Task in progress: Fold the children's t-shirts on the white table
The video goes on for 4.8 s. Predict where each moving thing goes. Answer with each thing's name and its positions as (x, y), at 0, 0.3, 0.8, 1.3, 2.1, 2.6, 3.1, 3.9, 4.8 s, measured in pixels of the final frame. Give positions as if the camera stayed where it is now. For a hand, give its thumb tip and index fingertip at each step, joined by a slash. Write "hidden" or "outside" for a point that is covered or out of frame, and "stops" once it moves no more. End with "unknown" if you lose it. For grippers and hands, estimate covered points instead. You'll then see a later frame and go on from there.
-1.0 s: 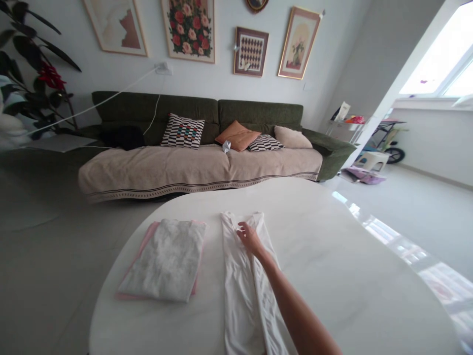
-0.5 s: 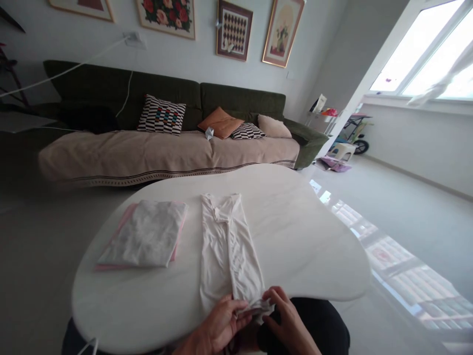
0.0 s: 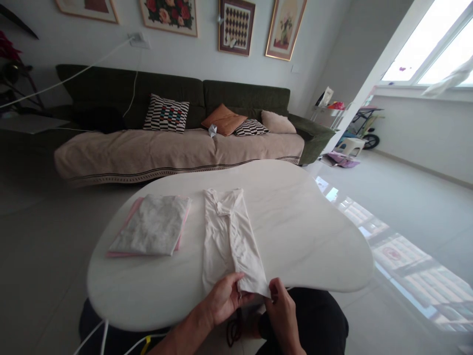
white t-shirt with pink print: (230, 239) (231, 241) (231, 246) (231, 245) (228, 245) (225, 244) (227, 240) (226, 241) (236, 210)
left hand: (244, 275)/(248, 276) (249, 285)/(248, 288) (226, 316)/(230, 293) (195, 318)/(226, 288) unknown
right hand: (269, 297)/(269, 294) (274, 299)/(274, 293) (266, 288)/(270, 281) (277, 294)/(269, 289) unknown

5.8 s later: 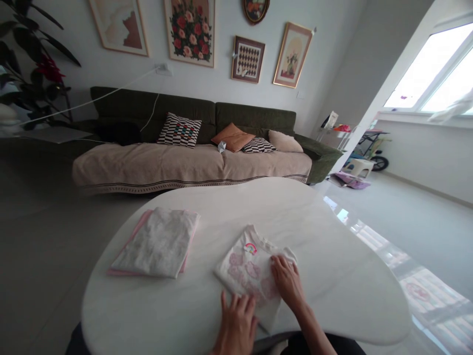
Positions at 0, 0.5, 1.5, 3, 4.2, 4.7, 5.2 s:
white t-shirt with pink print: (255, 273) (258, 268) (256, 275) (332, 251) (335, 252) (331, 255) (330, 260)
left hand: (258, 320)/(260, 296) (252, 276)/(252, 255) (251, 257)/(242, 237) (223, 297)/(230, 280) (224, 296)/(230, 280) (223, 296)/(230, 280) (223, 300)/(230, 283)
right hand: (275, 266)/(271, 258) (258, 276)/(263, 260) (260, 253)/(271, 240) (325, 267)/(326, 255) (294, 237)/(294, 227) (336, 240)/(333, 237) (318, 240)/(321, 233)

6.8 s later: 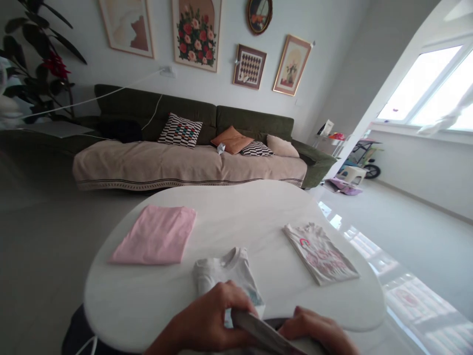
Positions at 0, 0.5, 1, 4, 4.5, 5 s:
light grey t-shirt with blue print: (228, 281) (314, 306) (259, 196) (242, 262) (242, 264) (240, 260)
left hand: (257, 343)/(259, 334) (232, 273)/(216, 272) (203, 213)/(208, 206) (225, 200)/(224, 200) (213, 207)/(212, 208) (210, 214)/(212, 207)

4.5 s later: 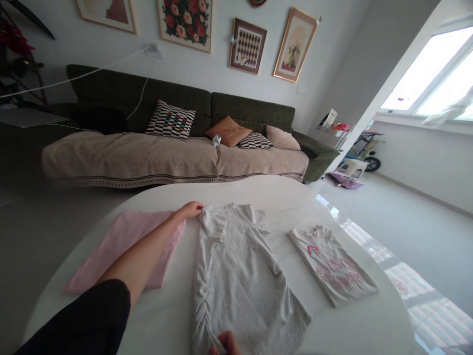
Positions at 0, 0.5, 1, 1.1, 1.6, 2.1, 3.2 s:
left hand: (205, 211)/(204, 212) (201, 221)/(203, 212) (199, 303)/(203, 277) (199, 302)/(205, 277) (204, 305)/(207, 278) (204, 304)/(207, 278) (248, 206)/(246, 206)

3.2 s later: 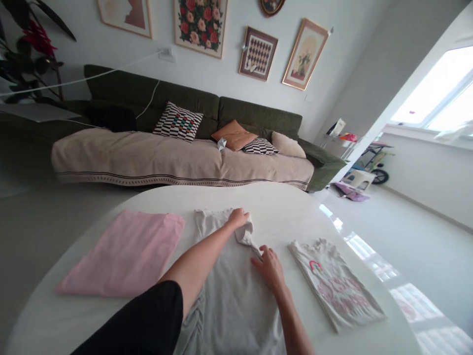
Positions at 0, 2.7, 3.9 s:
light grey t-shirt with blue print: (233, 286) (221, 300) (233, 295)
left hand: (250, 213)/(248, 213) (196, 255)/(198, 255) (221, 268)/(229, 266)
right hand: (257, 260)/(260, 252) (245, 259)/(247, 266) (241, 333)/(225, 313)

